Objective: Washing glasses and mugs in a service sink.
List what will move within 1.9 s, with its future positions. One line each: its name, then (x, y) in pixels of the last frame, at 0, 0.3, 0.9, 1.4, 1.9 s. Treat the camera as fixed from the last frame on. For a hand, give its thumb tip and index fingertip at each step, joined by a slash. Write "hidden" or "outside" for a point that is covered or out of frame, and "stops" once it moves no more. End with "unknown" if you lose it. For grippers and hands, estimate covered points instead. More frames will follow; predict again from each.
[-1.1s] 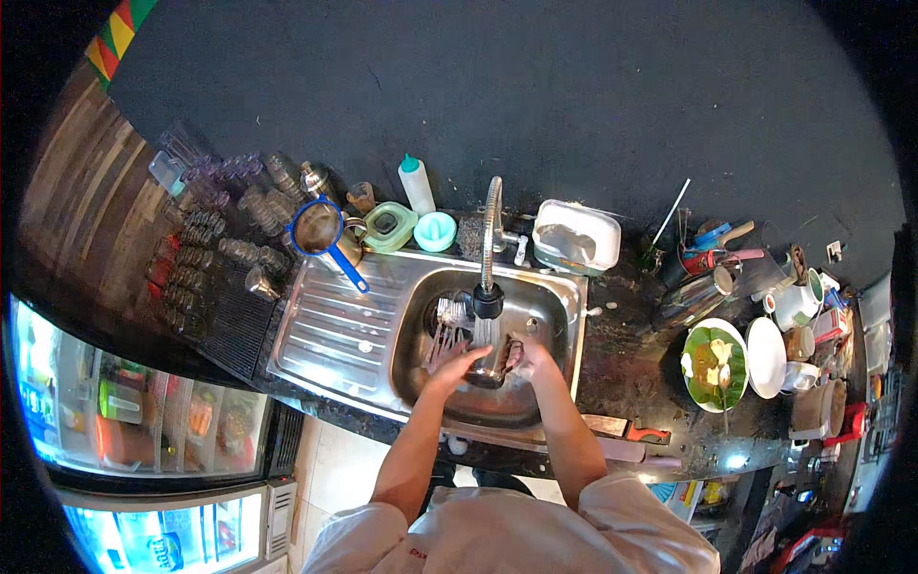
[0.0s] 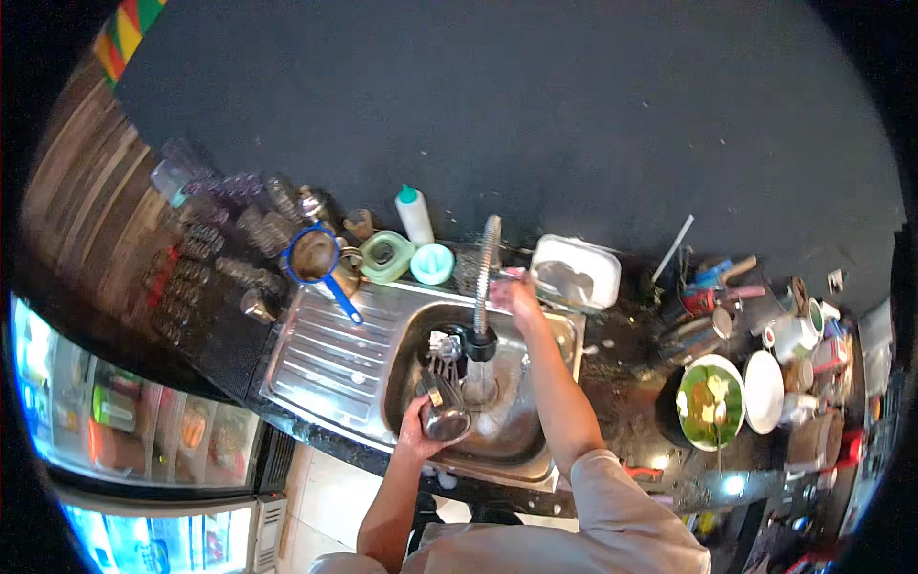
stainless steel mug: (445, 418) (453, 403) (336, 364) (241, 346) (234, 340)
left hand: (426, 392)/(445, 388) (429, 388)/(455, 389) (315, 357)/(338, 354) (228, 344)/(251, 339) (249, 351)/(224, 334)
right hand: (503, 289)/(506, 272) (515, 336)/(514, 338) (530, 374)/(525, 372) (468, 395)/(468, 394) (468, 390)/(471, 387)

